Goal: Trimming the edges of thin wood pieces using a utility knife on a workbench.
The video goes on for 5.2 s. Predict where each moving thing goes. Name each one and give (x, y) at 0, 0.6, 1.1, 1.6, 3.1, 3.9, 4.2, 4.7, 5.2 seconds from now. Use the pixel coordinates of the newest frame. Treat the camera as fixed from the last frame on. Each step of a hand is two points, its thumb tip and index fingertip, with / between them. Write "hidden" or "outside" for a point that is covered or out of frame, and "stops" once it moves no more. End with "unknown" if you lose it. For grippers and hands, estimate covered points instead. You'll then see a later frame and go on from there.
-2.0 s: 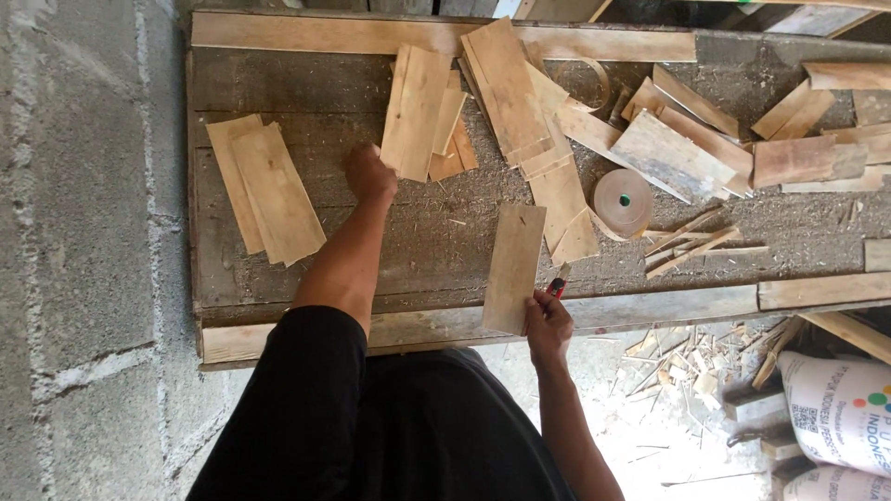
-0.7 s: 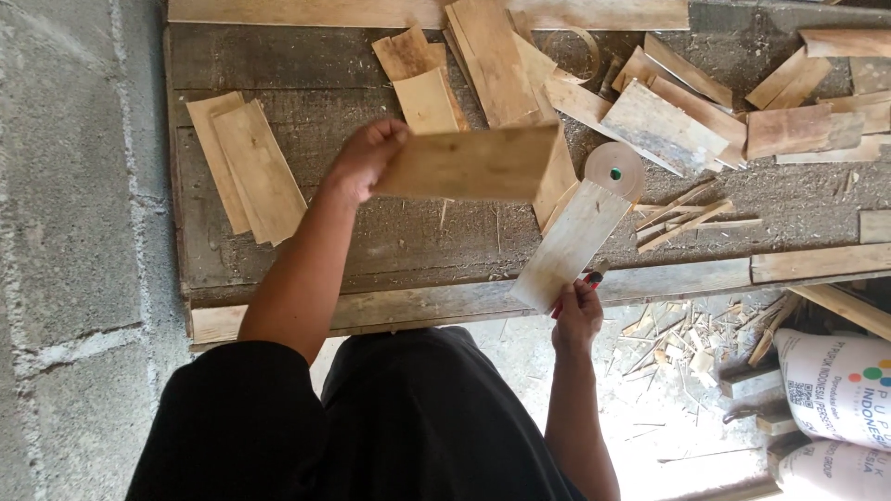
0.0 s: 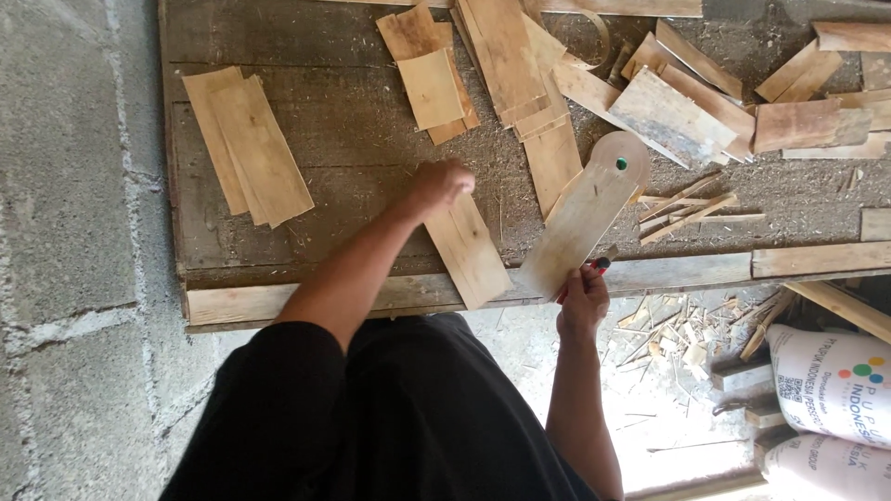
red utility knife: (597, 266) (546, 262) (561, 238) (522, 209) (525, 212) (523, 212) stops
pale rectangular wood veneer sheet: (582, 227) (509, 250) (518, 218) (477, 196) stops
tan rectangular wood veneer sheet: (465, 248) (455, 246) (471, 203) (470, 197) hidden hidden hidden hidden hidden
left hand: (467, 190)/(467, 191) (449, 258)/(441, 259) (438, 200)/(445, 191) (439, 193)/(445, 183) (455, 198)/(450, 179) (459, 202)/(450, 177) (459, 204)/(451, 175) (451, 192)/(446, 168) (448, 167)/(452, 128)
right hand: (576, 269)/(577, 265) (528, 279)/(526, 276) (533, 255)/(535, 252) (491, 223)/(497, 220) (494, 219)/(498, 220) stops

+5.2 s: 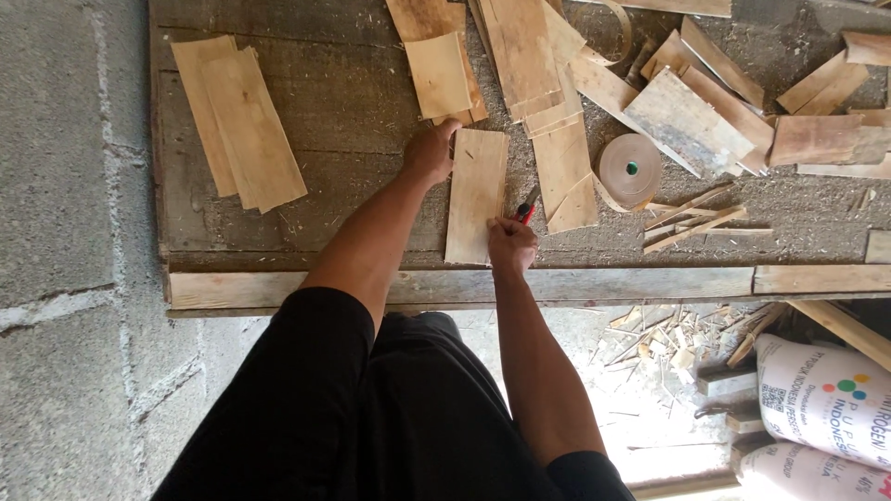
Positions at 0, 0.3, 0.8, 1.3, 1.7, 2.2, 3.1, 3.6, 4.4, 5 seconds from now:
red utility knife: (525, 212) (523, 212) (525, 211) (525, 212) (523, 211) (525, 212) (525, 215) (526, 216) (504, 179) (495, 158)
left hand: (448, 164)/(455, 121) (449, 165)/(454, 126) (444, 160)/(454, 124) (442, 158)/(452, 125) (443, 159)/(451, 125) (440, 157)/(441, 147) (468, 173)/(467, 178) (477, 235)/(465, 162) (471, 235)/(477, 160) (471, 241)/(481, 161)
right hand: (491, 220)/(499, 221) (490, 219)/(496, 220) (489, 218)/(497, 218) (491, 219)/(497, 219) (489, 220)/(497, 220) (491, 223)/(497, 222) (490, 224)/(498, 223) (504, 222)/(499, 218) (508, 192)/(511, 165) (491, 172)/(503, 143)

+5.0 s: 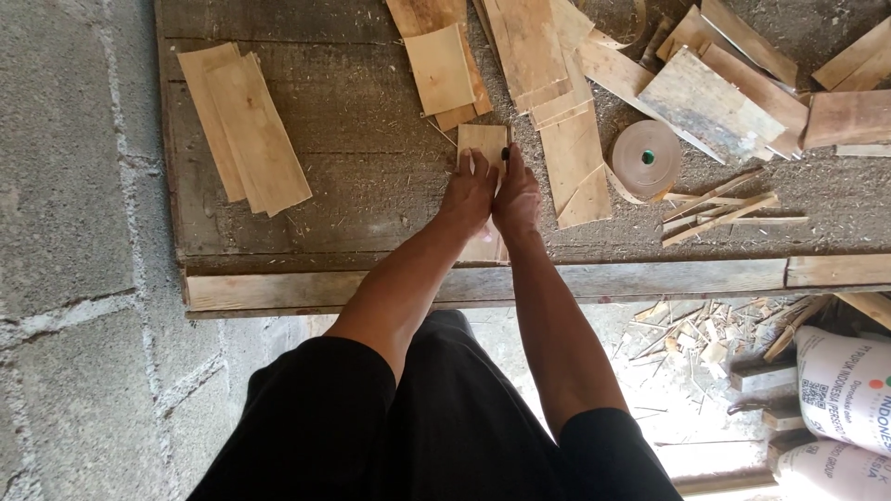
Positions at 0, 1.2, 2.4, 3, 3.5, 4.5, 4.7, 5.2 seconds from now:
red utility knife: (507, 156) (506, 158) (503, 189) (504, 216) (502, 232) (503, 273) (503, 273) (512, 236)
right hand: (504, 171)/(515, 141) (512, 179)/(510, 153) (511, 210)/(508, 180) (509, 231)/(508, 208) (505, 245)/(505, 224) (509, 298)/(509, 268) (509, 297)/(507, 272) (516, 247)/(512, 230)

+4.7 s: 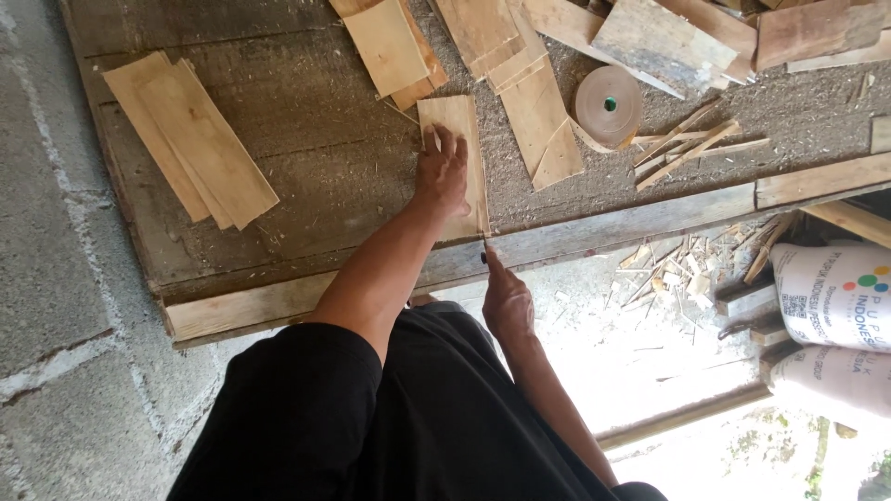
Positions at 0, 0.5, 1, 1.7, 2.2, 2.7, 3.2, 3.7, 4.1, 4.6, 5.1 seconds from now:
red utility knife: (486, 253) (488, 215) (474, 163) (471, 189) (480, 235) (482, 258) (487, 261) (475, 139) (473, 132) stops
right hand: (495, 276)/(490, 252) (494, 226)/(487, 209) (478, 176)/(476, 157) (476, 203)/(470, 180) (490, 258)/(483, 228) (493, 283)/(484, 250) (499, 276)/(491, 254) (482, 157)/(480, 130) (480, 146)/(478, 121) (475, 146)/(472, 120) (481, 155)/(467, 130)

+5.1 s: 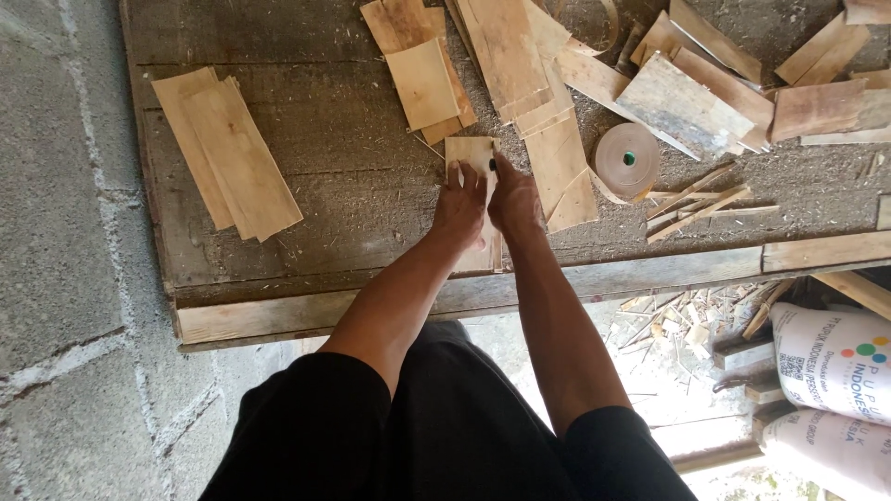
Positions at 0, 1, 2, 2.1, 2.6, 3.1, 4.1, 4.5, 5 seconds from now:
red utility knife: (494, 163) (498, 267) (512, 250) (515, 263) (688, 239) (521, 228) (526, 232) (570, 213) (508, 239)
pale rectangular wood veneer sheet: (469, 203) (470, 198) (469, 198) (469, 197) (474, 195) (473, 190) (449, 196) (506, 214) (477, 235)
narrow wood offcut strip: hidden hidden (496, 204) (499, 210) (711, 172) stops
left hand: (480, 250)/(479, 168) (481, 246)/(479, 164) (481, 245)/(480, 164) (482, 244)/(481, 162) (483, 242)/(485, 159) (487, 242)/(497, 164) (479, 200)/(476, 192) (485, 209)/(475, 192) (510, 249)/(468, 202)
right hand: (504, 183)/(494, 158) (507, 293)/(500, 261) (501, 263)/(517, 257) (501, 270)/(519, 271) (656, 241)/(683, 244) (497, 247)/(523, 230) (497, 243)/(525, 234) (540, 227)/(560, 213) (504, 248)/(518, 244)

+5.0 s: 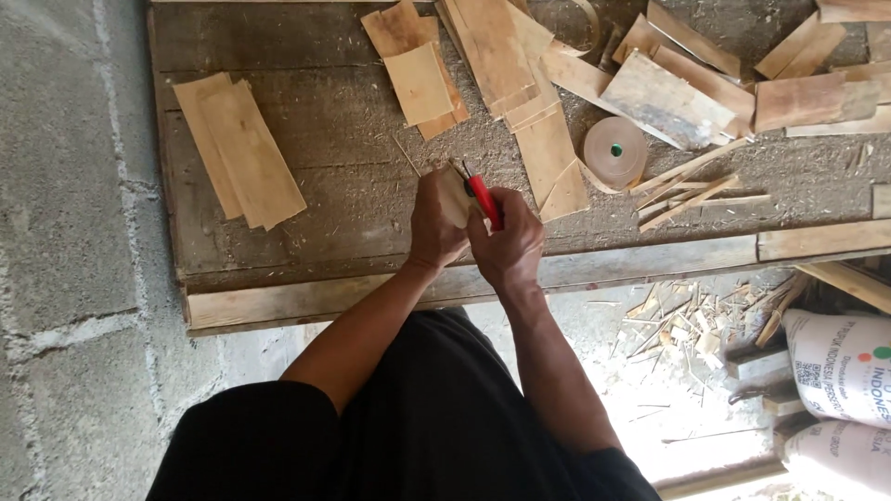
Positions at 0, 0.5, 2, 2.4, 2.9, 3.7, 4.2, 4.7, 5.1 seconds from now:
red utility knife: (480, 196) (469, 206) (511, 185) (492, 181) stops
pale rectangular wood veneer sheet: (454, 199) (447, 207) (439, 191) (427, 186) stops
left hand: (488, 216)/(446, 172) (483, 217)/(448, 180) (378, 198)/(375, 192) (368, 194)/(365, 192) (369, 196)/(363, 190) (364, 195)/(364, 186) (363, 196)/(363, 180) (368, 191)/(364, 170) (465, 210)/(464, 174)
right hand: (478, 206)/(489, 201) (466, 202)/(477, 208) (497, 192)/(504, 196) (484, 188)/(493, 196) stops

